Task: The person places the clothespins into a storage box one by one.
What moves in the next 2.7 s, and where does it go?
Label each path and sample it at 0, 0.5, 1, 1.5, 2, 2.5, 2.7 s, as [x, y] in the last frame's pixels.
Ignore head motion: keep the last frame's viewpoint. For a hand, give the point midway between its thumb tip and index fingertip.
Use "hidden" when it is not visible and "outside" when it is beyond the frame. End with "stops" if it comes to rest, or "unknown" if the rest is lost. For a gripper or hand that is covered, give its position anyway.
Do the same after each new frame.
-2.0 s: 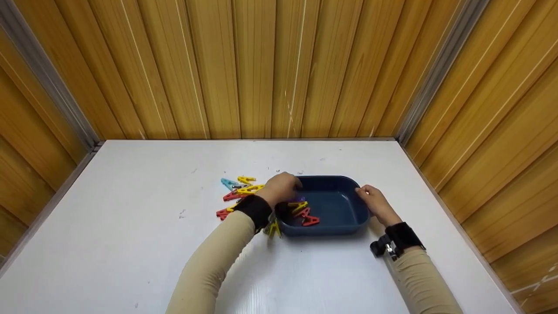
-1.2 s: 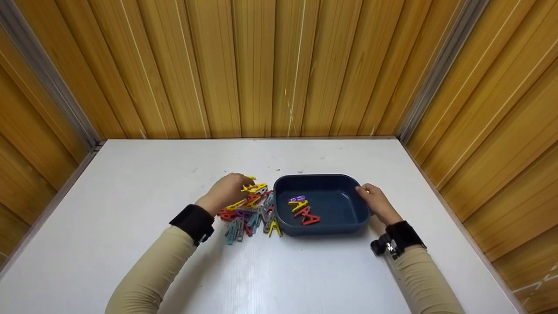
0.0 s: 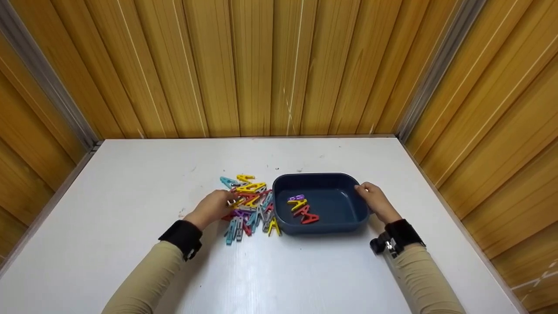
yellow clothespin: [239, 201] [238, 202] [239, 203] [237, 202] [238, 186] [262, 178] [277, 177]
left hand: [241, 208] [240, 209] [240, 208] [238, 204] [238, 192] [265, 182] [279, 181]

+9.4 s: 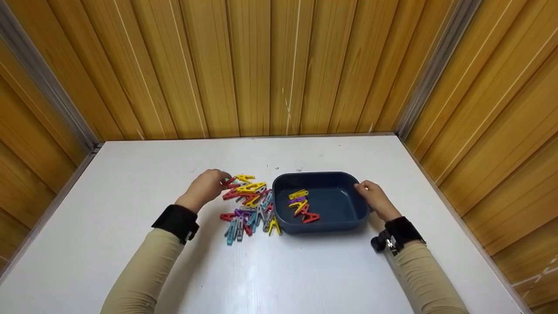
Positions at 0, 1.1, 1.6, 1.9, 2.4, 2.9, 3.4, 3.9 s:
red clothespin: [230, 183] [292, 184] [302, 193] [302, 197] stops
left hand: [233, 187] [297, 189] [307, 200] [308, 200] [306, 203] [305, 205] [309, 203] [308, 193]

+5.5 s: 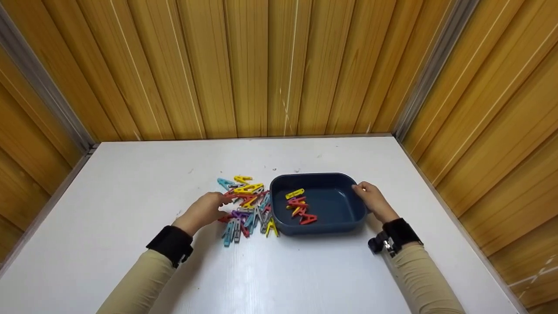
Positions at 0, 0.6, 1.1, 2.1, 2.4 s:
red clothespin: [225, 219] [226, 216] [225, 216] [226, 193] [248, 178]
left hand: [234, 211] [231, 220] [231, 220] [229, 197] [250, 184]

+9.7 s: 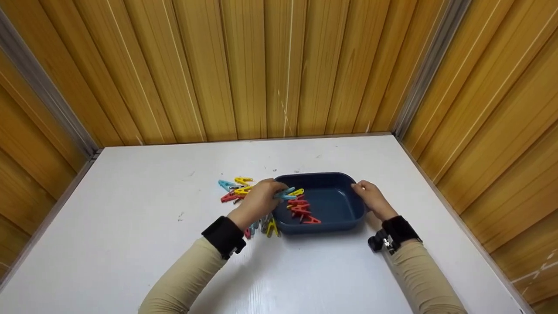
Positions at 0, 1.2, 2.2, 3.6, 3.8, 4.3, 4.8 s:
teal clothespin: [287, 194] [304, 218] hidden [296, 217] stops
gray clothespin: [226, 225] [226, 225] [226, 225] [226, 225] [226, 225] [229, 221] [235, 203]
left hand: [289, 198] [305, 217] [305, 213] [232, 223] [233, 224] [231, 225] [233, 211]

